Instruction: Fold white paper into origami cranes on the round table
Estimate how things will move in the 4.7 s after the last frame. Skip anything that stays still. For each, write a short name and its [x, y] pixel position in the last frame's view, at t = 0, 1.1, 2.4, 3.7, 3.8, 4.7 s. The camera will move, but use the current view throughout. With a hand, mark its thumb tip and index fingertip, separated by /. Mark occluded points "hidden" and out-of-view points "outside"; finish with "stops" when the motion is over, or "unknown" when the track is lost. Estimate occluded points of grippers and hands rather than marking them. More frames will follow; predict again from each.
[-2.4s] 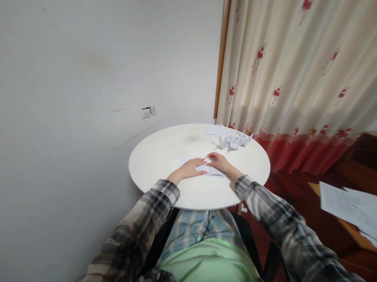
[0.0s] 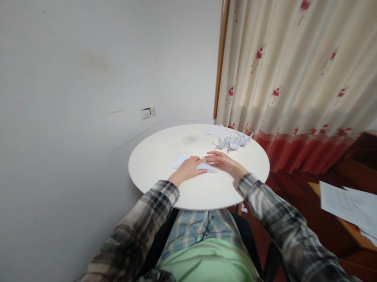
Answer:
white origami paper sheet: [198, 164] [201, 162] [214, 175] [211, 164] [210, 164] [204, 165]
left hand: [207, 172]/[205, 162] [200, 159]/[202, 158] [201, 161]/[202, 156] [200, 165]/[206, 162] stops
right hand: [211, 158]/[208, 154] [207, 167]/[205, 164] [209, 164]/[207, 162] [213, 161]/[216, 147] [213, 162]/[214, 147] [207, 168]/[207, 167]

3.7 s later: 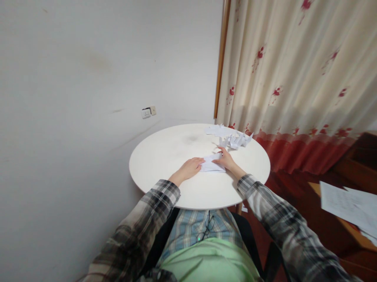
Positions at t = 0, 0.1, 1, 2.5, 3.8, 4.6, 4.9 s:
white origami paper sheet: [211, 164] [211, 164] [204, 165] stops
right hand: [213, 161]/[216, 147] [213, 162]/[215, 147] [208, 168]/[207, 167] [207, 167]/[205, 165] [211, 176]/[203, 161] [211, 176]/[203, 162] [206, 168]/[202, 161]

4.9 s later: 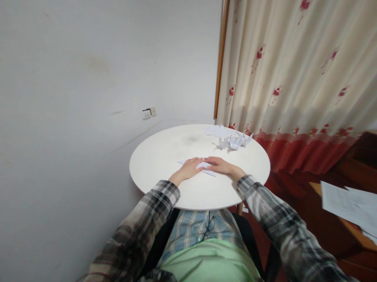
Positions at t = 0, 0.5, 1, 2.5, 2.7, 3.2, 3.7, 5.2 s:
left hand: [204, 167]/[205, 160] [204, 167]/[204, 160] [206, 171]/[207, 162] [202, 164]/[202, 161] [202, 164]/[201, 160] [204, 167]/[202, 157] [203, 166]/[202, 157] [195, 165]/[201, 156]
right hand: [206, 169]/[202, 161] [206, 166]/[204, 159] [208, 166]/[206, 159] [209, 163]/[207, 154] [209, 164]/[205, 159] [209, 163]/[206, 159] [207, 164]/[205, 159] [206, 166]/[198, 161]

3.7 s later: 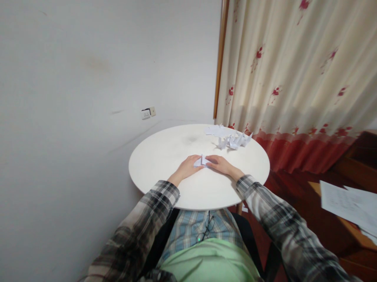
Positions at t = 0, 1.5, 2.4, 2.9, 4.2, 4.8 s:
left hand: [203, 166]/[201, 157] [195, 165]/[200, 156] [192, 157]/[197, 150] [195, 153]/[197, 154] [193, 156]/[199, 151] [196, 149]/[199, 150]
right hand: [207, 164]/[205, 159] [206, 166]/[198, 161] [205, 157]/[205, 156] [205, 157]/[203, 155] [211, 155]/[205, 152] [211, 159]/[203, 155]

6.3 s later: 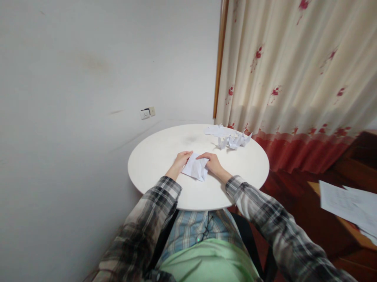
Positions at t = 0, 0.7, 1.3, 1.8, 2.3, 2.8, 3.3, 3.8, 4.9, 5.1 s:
left hand: [195, 153]/[193, 156] [194, 153]/[192, 156] [197, 154]/[194, 157] [194, 152]/[190, 154] [199, 155]/[196, 156] [200, 157]/[197, 157] [201, 159]/[198, 159] stops
right hand: [206, 162]/[196, 159] [207, 163]/[196, 159] [208, 162]/[197, 159] [207, 159]/[199, 155] [201, 154]/[202, 159] stops

